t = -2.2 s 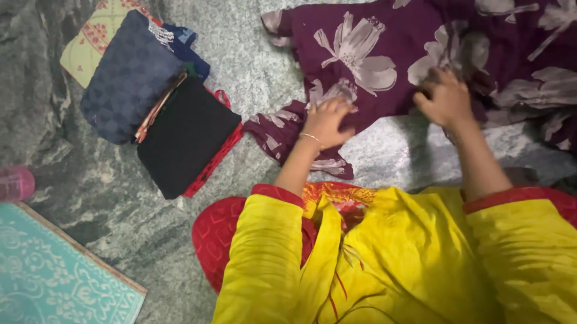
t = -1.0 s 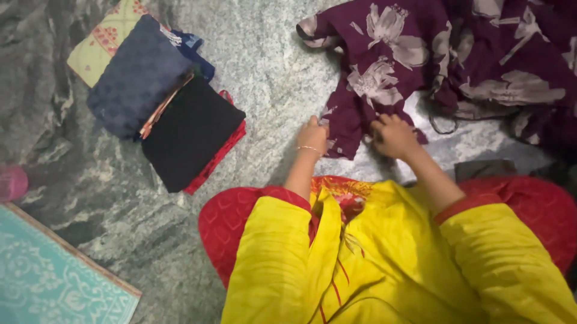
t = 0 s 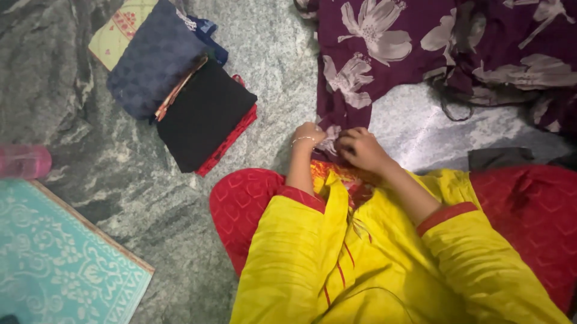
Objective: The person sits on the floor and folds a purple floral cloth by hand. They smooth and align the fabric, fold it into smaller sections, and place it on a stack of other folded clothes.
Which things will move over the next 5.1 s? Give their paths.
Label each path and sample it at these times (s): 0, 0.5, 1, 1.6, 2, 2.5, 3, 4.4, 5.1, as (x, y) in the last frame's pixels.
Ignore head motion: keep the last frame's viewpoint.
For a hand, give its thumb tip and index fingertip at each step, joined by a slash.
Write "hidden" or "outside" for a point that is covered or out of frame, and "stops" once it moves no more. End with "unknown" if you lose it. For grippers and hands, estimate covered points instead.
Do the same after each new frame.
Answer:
purple floral cloth: (437, 50) (433, 51) (423, 56) (426, 53) (432, 49) (435, 55) (425, 52) (403, 64) (413, 54)
left hand: (328, 132)/(320, 132) (309, 136)/(307, 139) (327, 122)/(324, 120) (344, 140)/(344, 124) (339, 149)/(335, 141) (316, 131)/(317, 116) (318, 152)/(309, 145) (294, 118)/(290, 116) (280, 56)/(254, 51)
right hand: (341, 157)/(339, 141) (348, 152)/(339, 134) (347, 156)/(344, 145) (367, 128)/(357, 120) (353, 155)/(350, 140) (376, 126)/(376, 113) (353, 164)/(348, 143) (332, 129)/(332, 122) (443, 53)/(442, 51)

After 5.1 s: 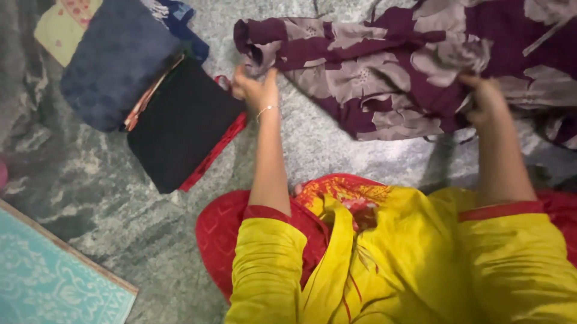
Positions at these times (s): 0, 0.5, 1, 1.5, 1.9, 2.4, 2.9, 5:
purple floral cloth: (428, 72) (430, 80) (426, 87) (454, 87) (461, 84) (454, 89) (446, 91) (418, 75)
left hand: (272, 67)/(240, 61) (299, 56)/(286, 61) (260, 72)/(242, 69) (345, 89)/(350, 71) (347, 98)/(357, 65) (331, 87)/(326, 66) (309, 85)/(295, 85) (313, 101)/(330, 77)
right hand: (462, 70)/(460, 65) (440, 81)/(442, 74) (454, 66)/(463, 56) (378, 95)/(385, 74) (414, 94)/(425, 81) (389, 66)/(401, 42) (369, 110)/(374, 92) (444, 4)/(440, 0)

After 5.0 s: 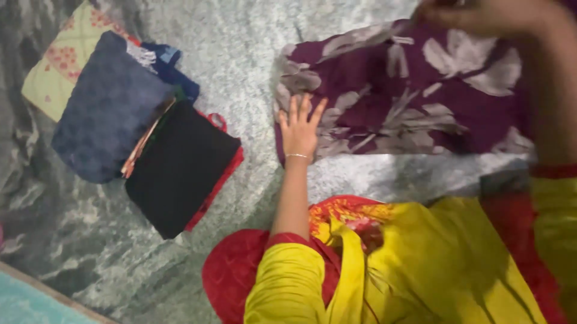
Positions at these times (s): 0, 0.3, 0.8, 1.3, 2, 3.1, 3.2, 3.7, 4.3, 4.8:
purple floral cloth: (419, 90) (447, 95) (434, 100) (427, 114) (432, 110) (425, 118) (413, 118) (403, 124) (411, 120) (426, 117)
left hand: (310, 123)/(325, 98) (311, 128)/(316, 99) (293, 121)/(279, 125) (304, 94)/(285, 81) (366, 145)/(361, 122) (348, 139)/(329, 115) (342, 138)/(322, 114) (331, 145)/(318, 118) (479, 96)/(482, 67) (468, 97)/(473, 64)
right hand: (440, 16)/(434, 10) (424, 70)/(424, 63) (319, 123)/(319, 91) (300, 100)/(297, 81) (351, 71)/(364, 66) (374, 84)/(382, 53) (432, 85)/(444, 55) (515, 76)/(535, 56) (520, 40)/(522, 48) (534, 65)/(522, 77)

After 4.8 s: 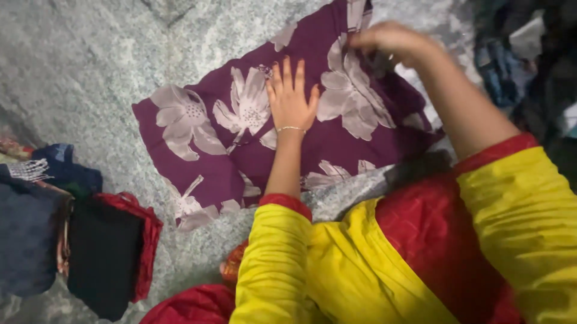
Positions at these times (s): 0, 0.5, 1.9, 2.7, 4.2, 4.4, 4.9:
purple floral cloth: (288, 121) (288, 122) (262, 134) (267, 132) (265, 126) stops
left hand: (316, 88)/(300, 59) (314, 93)/(298, 67) (292, 118)/(302, 116) (327, 123)/(315, 84) (325, 106)/(320, 78) (326, 102)/(322, 77) (338, 86)/(337, 56)
right hand: (352, 35)/(358, 46) (401, 55)/(403, 51) (343, 87)/(348, 75) (339, 103)/(345, 92) (350, 98)/(357, 95) (387, 79)/(388, 76) (368, 100)/(376, 84)

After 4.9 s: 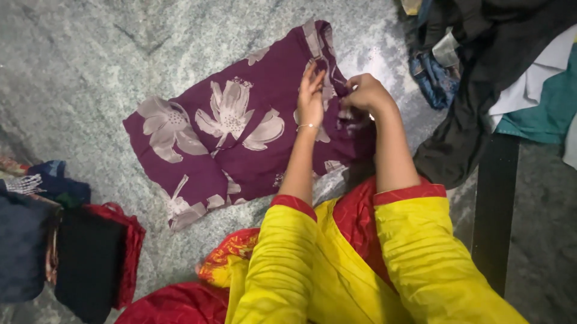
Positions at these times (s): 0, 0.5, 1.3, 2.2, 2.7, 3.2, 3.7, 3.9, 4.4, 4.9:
purple floral cloth: (252, 126) (253, 125) (253, 121) (254, 121) (253, 119) (256, 120) (257, 116) (257, 111) (261, 114) (258, 107)
left hand: (318, 90)/(315, 64) (339, 104)/(333, 77) (332, 92)/(326, 81) (335, 97)/(341, 76) (330, 93)/(331, 76) (336, 89)/(332, 65) (316, 46)/(311, 13) (316, 39)/outside (322, 38)/(311, 8) (321, 43)/(299, 11)
right hand: (345, 102)/(352, 88) (364, 102)/(363, 103) (377, 92)/(376, 90) (398, 131)/(392, 121) (373, 92)/(373, 91) (364, 111)/(368, 110) (380, 124)/(375, 113) (392, 132)/(385, 131) (405, 115)/(413, 100) (315, 21)/outside

